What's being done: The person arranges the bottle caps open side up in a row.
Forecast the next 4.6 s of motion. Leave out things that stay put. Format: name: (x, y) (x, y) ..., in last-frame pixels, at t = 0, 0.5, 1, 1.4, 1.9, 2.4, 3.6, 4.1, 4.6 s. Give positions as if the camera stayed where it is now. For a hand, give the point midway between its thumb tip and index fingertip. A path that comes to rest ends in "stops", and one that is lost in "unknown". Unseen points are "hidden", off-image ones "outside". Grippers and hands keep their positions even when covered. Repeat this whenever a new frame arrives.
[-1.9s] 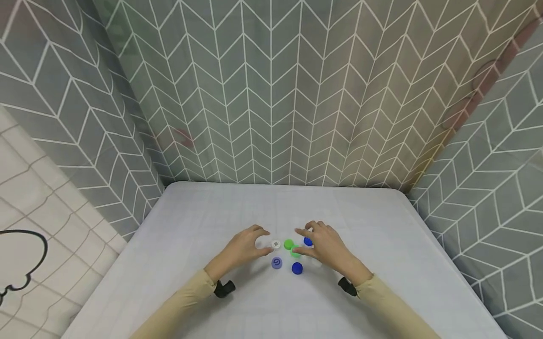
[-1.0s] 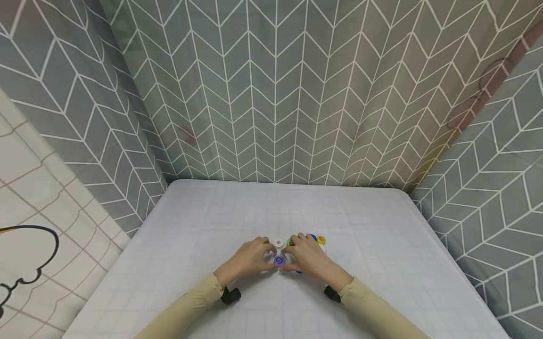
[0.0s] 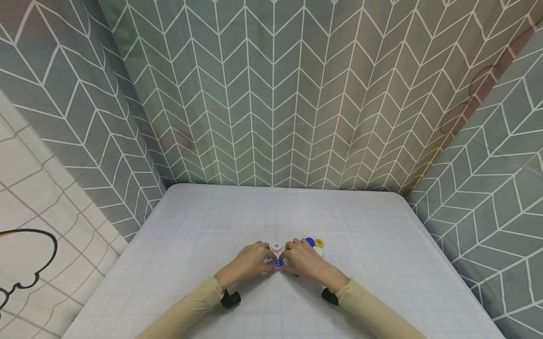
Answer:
translucent light blue bottle cap: (277, 263) (278, 252) (278, 254) (277, 251) (278, 245) (275, 248) (271, 280) stops
left hand: (274, 269) (275, 257) (275, 261) (275, 255) (273, 249) (274, 250) (267, 288) (268, 290) (269, 275)
right hand: (279, 269) (279, 258) (278, 259) (276, 253) (275, 249) (273, 247) (271, 286) (272, 289) (273, 271)

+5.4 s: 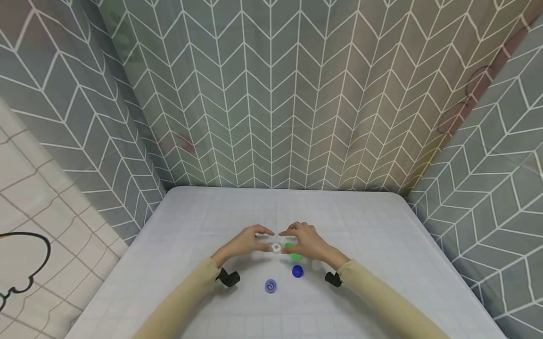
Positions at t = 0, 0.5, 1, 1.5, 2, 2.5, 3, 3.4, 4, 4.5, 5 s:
small white bottle cap: (277, 248) (277, 248) (277, 247) (279, 243) (284, 241) (287, 241) (287, 234) (285, 232) (285, 237) (285, 239) (287, 249)
left hand: (271, 244) (273, 250) (274, 251) (276, 247) (283, 245) (284, 246) (284, 237) (282, 236) (283, 241) (283, 245) (285, 255)
right hand: (279, 246) (276, 250) (277, 251) (280, 247) (285, 245) (286, 246) (287, 237) (287, 238) (284, 239) (284, 244) (286, 254)

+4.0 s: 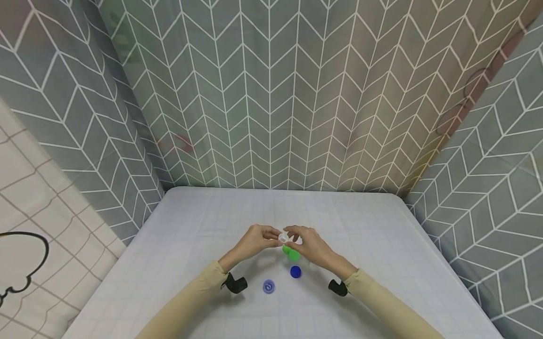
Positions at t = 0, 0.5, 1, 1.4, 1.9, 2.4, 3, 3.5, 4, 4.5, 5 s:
small white bottle cap: (283, 237) (283, 240) (286, 250) (289, 267) (287, 278) (284, 282) stops
left hand: (281, 242) (281, 245) (283, 255) (285, 271) (285, 285) (281, 290) (281, 291) (281, 290) (281, 250) (288, 260) (290, 272)
right hand: (283, 240) (282, 245) (285, 255) (288, 271) (287, 284) (284, 288) (283, 289) (283, 289) (297, 253) (300, 261) (297, 274)

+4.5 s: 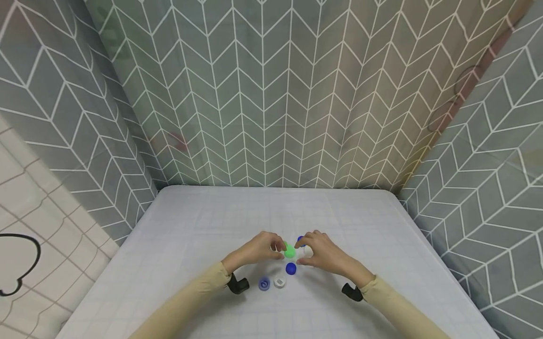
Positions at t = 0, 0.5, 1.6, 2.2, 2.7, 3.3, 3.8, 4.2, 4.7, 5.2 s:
dark blue bottle cap: (291, 268) (291, 268) (290, 265) (291, 253) (290, 246) (291, 247) (290, 245) (290, 248) (292, 252) (294, 270)
left hand: (283, 258) (286, 269) (286, 270) (288, 260) (288, 249) (288, 251) (287, 250) (288, 253) (290, 258) (292, 279)
right hand: (295, 258) (292, 271) (290, 270) (291, 259) (289, 250) (290, 252) (288, 252) (288, 250) (291, 259) (293, 276)

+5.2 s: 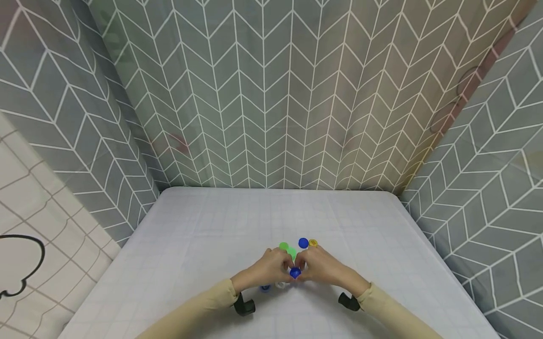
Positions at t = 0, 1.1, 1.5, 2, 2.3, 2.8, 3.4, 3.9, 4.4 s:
left hand: (293, 281) (292, 288) (288, 264) (283, 259) (285, 261) (286, 259) (289, 252) (292, 255) (294, 253)
right hand: (294, 277) (293, 288) (291, 263) (292, 258) (291, 258) (291, 258) (293, 253) (291, 256) (294, 252)

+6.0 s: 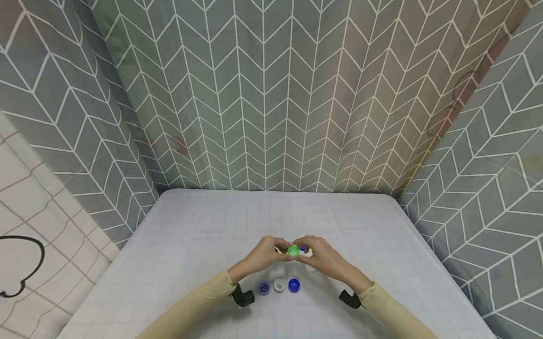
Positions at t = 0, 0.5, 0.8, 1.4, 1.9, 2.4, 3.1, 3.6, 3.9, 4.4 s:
large light green bottle cap: (294, 250) (300, 254) (307, 263) (311, 281) (310, 283) stops
left hand: (293, 256) (298, 260) (303, 269) (308, 289) (307, 292) (302, 281) (276, 246) (276, 247) (278, 250) (281, 251)
right hand: (292, 255) (298, 261) (306, 269) (312, 287) (309, 291) (304, 275) (291, 247) (285, 247) stops

